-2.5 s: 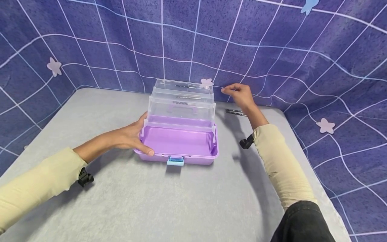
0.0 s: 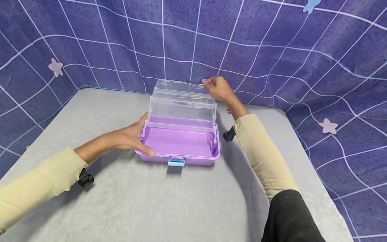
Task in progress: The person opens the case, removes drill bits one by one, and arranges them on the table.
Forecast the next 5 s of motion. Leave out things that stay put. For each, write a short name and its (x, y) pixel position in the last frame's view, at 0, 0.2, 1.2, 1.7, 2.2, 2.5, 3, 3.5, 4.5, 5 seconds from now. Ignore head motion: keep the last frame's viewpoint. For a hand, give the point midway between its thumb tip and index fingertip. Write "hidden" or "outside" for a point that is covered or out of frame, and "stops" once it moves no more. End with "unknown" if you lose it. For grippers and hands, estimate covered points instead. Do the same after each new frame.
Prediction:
dark twist drill bit: (195, 85) (198, 84) (209, 87) (216, 87) (225, 90) (229, 95) (236, 106) (238, 114) (238, 117) (238, 118)
right hand: (200, 84) (203, 85) (215, 89) (222, 90) (231, 93) (234, 97) (239, 107) (242, 114) (242, 118) (244, 115)

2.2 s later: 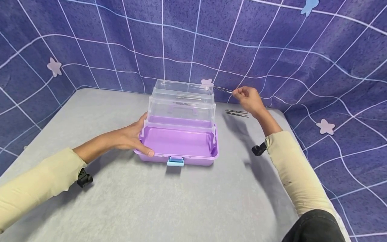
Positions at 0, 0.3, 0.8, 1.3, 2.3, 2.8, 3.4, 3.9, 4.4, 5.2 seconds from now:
dark twist drill bit: (224, 91) (228, 95) (235, 106) (237, 114) (236, 118) stops
right hand: (230, 94) (233, 98) (238, 107) (241, 115) (240, 118) (243, 116) (236, 107) (224, 100) (211, 91) (198, 91)

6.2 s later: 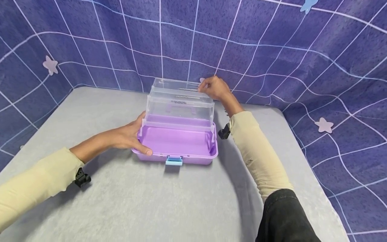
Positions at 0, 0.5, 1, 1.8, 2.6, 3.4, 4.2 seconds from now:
thin silver drill bit: (189, 85) (194, 84) (201, 84) (212, 87) (222, 91) (232, 102) (237, 114)
right hand: (196, 90) (199, 87) (206, 87) (218, 90) (229, 94) (238, 104) (242, 116)

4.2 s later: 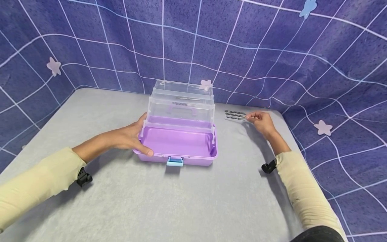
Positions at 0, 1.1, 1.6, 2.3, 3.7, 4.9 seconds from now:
right hand: (242, 118) (241, 121) (242, 119) (238, 112) (209, 95) (197, 99)

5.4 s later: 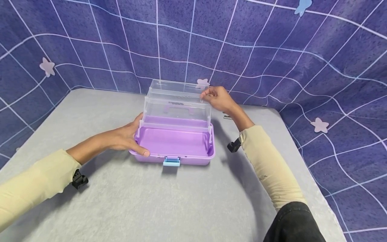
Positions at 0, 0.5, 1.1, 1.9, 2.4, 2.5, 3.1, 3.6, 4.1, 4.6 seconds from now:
thin silver drill bit: (191, 96) (196, 95) (204, 94) (217, 97) (225, 101) (227, 102) (233, 114) (235, 119) stops
right hand: (197, 97) (203, 95) (211, 95) (223, 100) (232, 103) (233, 104) (239, 115) (242, 120) stops

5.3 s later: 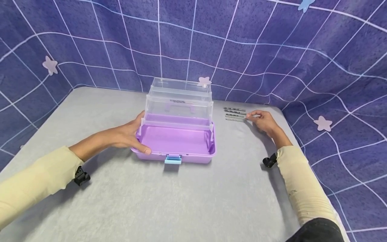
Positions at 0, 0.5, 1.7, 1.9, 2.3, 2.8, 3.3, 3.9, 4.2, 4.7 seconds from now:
very thin metal drill bit: hidden hidden hidden hidden (187, 100) (187, 100) (187, 100) (193, 97) (194, 96) (198, 95)
right hand: (242, 117) (233, 108) (209, 92) (202, 93) (195, 97) (193, 99) (193, 100) (199, 96) (201, 96) (204, 96)

